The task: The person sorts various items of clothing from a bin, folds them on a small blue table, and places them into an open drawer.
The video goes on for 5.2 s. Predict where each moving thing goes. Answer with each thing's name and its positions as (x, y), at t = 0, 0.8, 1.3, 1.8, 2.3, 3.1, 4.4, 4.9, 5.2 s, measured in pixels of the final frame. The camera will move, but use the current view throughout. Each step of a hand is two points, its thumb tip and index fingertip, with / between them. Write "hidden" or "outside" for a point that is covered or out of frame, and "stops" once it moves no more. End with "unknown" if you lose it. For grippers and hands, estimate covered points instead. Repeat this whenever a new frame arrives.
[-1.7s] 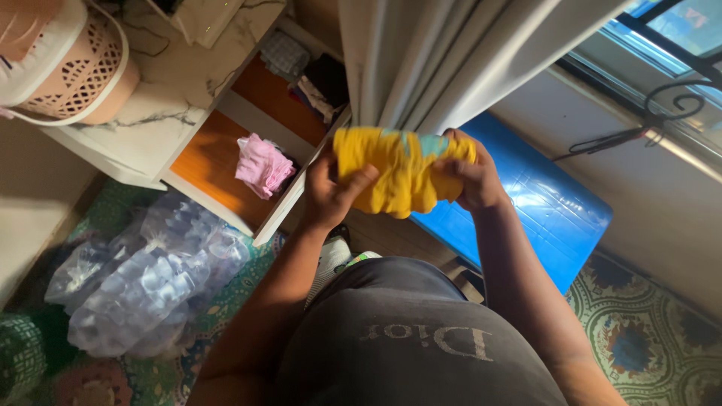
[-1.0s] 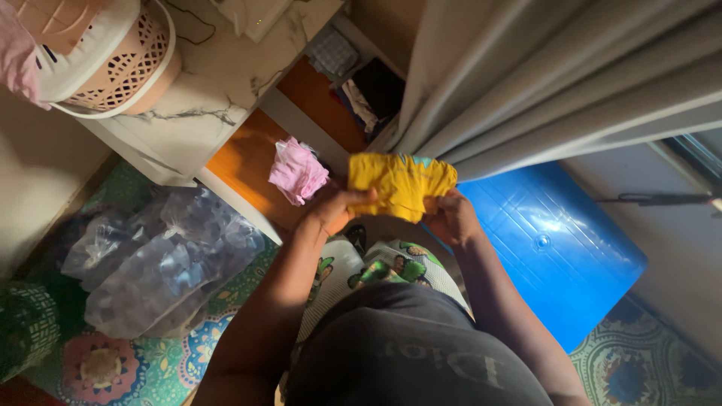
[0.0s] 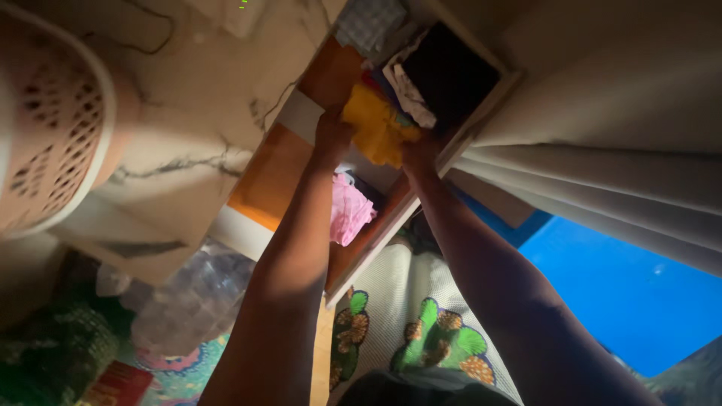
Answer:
yellow garment: (378, 125) (390, 140) stops
salmon pink and navy garment: hidden outside outside outside (561, 380) (559, 387) outside outside outside
gray patterned garments: hidden hidden outside outside outside (504, 357) outside outside outside
left hand: (354, 124)/(353, 105) (387, 184)/(382, 166) (462, 346)/(460, 330) (517, 390)/(510, 372) (528, 367)/(521, 353) (527, 363)/(518, 352) outside/(573, 398) outside outside
right hand: (398, 145)/(410, 128) (397, 208)/(396, 202) (485, 360)/(481, 355) (503, 341)/(506, 340) (526, 363)/(529, 370) (469, 342)/(468, 340) outside outside outside

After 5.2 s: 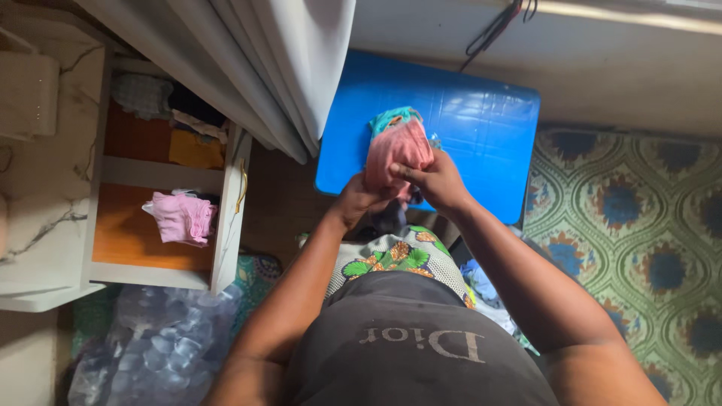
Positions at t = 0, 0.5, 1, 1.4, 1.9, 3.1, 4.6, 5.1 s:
salmon pink and navy garment: (398, 161) (281, 57) (338, 17) (329, 16) (262, 35) (200, 92) (320, 142) (263, 131)
gray patterned garments: (476, 158) (374, 64) stops
left hand: (398, 191)/(405, 184) (318, 109)/(339, 95) (328, 62)/(338, 65) (302, 67)/(312, 86) (248, 68)/(266, 91) (188, 83)/(189, 76) (288, 150)/(300, 130) (236, 152)/(238, 119)
right hand: (398, 166)/(396, 160) (340, 124)/(323, 88) (355, 48)/(340, 34) (341, 19)/(334, 23) (279, 27)/(265, 17) (313, 105)/(315, 95) (330, 131)/(325, 137) (357, 154)/(322, 130)

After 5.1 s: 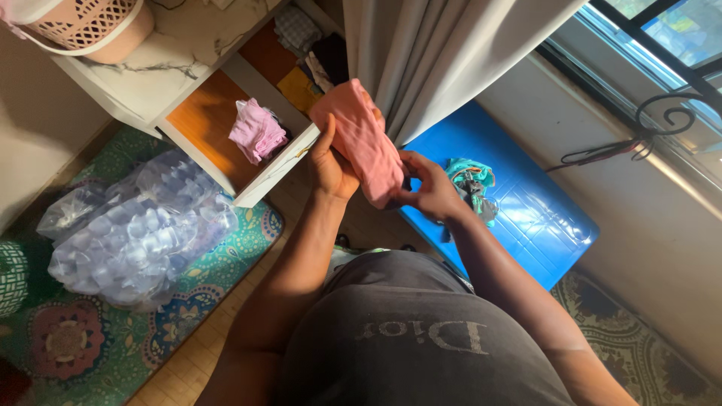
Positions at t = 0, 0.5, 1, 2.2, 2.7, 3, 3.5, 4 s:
salmon pink and navy garment: (361, 140) (398, 163) (398, 179) (404, 176) (403, 143) (393, 129) (404, 155) (378, 167)
left hand: (325, 116)/(351, 96) (372, 158)/(350, 123) (389, 166)/(393, 153) (364, 163)/(349, 165) (382, 125)/(370, 144) (402, 122)/(396, 124) (393, 149)/(366, 90) (373, 153)/(377, 141)
right hand: (394, 203)/(391, 162) (415, 127)/(406, 123) (423, 165)/(420, 146) (449, 150)/(456, 142) (425, 133)/(425, 145) (403, 147)/(403, 124) (435, 158)/(414, 139) (436, 160)/(442, 152)

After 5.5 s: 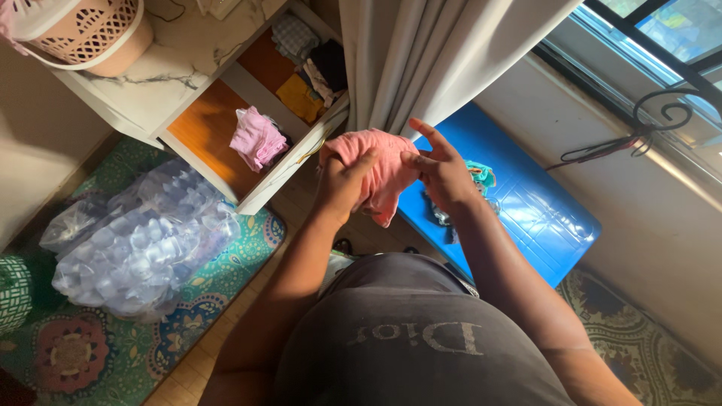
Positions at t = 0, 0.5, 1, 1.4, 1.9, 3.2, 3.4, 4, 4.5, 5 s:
salmon pink and navy garment: (376, 169) (382, 176) (401, 167) (403, 157) (396, 157) (374, 175) (364, 165) (391, 186) (380, 182) (333, 140)
left hand: (374, 151)/(374, 145) (371, 162)/(373, 151) (378, 154)/(373, 138) (369, 144)/(370, 156) (358, 138)/(365, 147) (350, 192)/(367, 154) (338, 171)/(352, 149) (368, 190)/(368, 180) (365, 187)/(355, 179) (311, 141)/(332, 141)
right hand: (405, 156)/(409, 125) (407, 184)/(407, 138) (432, 146)/(422, 137) (439, 140)/(422, 133) (426, 162)/(413, 136) (401, 187)/(398, 151) (395, 185)/(399, 156) (437, 150)/(433, 143) (416, 150)/(410, 161) (389, 131)/(393, 129)

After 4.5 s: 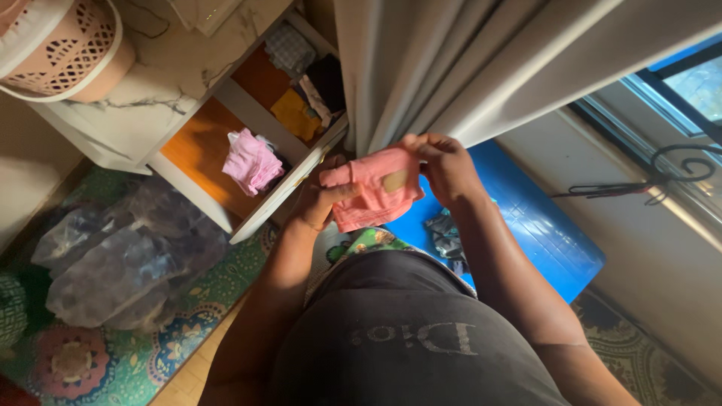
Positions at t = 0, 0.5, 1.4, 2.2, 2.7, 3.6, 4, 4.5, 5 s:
salmon pink and navy garment: (373, 187) (271, 97) (294, 11) (296, 29) stops
teal printed garment: (488, 206) (488, 206) (488, 206) (488, 206) (488, 206) (557, 192) (463, 189) (444, 143) (396, 69)
left hand: (358, 189)/(346, 180) (295, 140)/(318, 135) (301, 124)/(306, 115) (325, 149)/(325, 147) (374, 228)/(374, 223) (456, 215)/(490, 189) (416, 177)/(413, 166) (401, 144)/(415, 123) (430, 52)/(438, 56)
right hand: (411, 142)/(405, 154) (379, 119)/(383, 117) (329, 145)/(332, 139) (340, 162)/(342, 152) (419, 205)/(434, 209) (446, 217)/(455, 203) (471, 216)/(475, 222) (464, 188)/(472, 188) (422, 98)/(425, 88)

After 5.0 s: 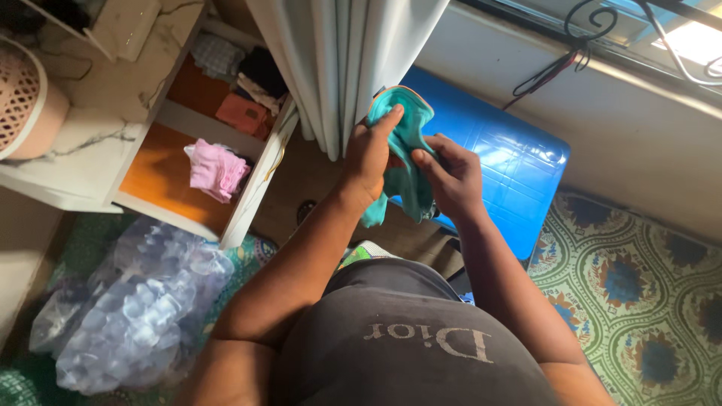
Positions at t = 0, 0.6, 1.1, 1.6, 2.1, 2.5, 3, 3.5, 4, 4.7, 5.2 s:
teal printed garment: (402, 150) (399, 190) (380, 190) (381, 178) (392, 182) (390, 183) (383, 186) (349, 164) (350, 170) (336, 156) (393, 164)
left hand: (396, 110)/(404, 109) (380, 190)/(387, 164) (360, 173)/(370, 156) (369, 170)/(377, 147) (371, 176)/(374, 183) (359, 166)/(379, 161) (385, 197)/(388, 185) (328, 137)/(326, 129) (317, 139)/(324, 143) (328, 148)/(330, 141) (377, 194)/(382, 196)
right hand: (413, 153)/(409, 143) (425, 189)/(389, 168) (427, 165)/(425, 161) (391, 187)/(383, 176) (412, 159)/(399, 156) (407, 158)/(399, 152) (408, 153)/(393, 157) (398, 166)/(392, 175) (406, 192)/(400, 192) (398, 159)/(388, 172) (410, 150)/(408, 144)

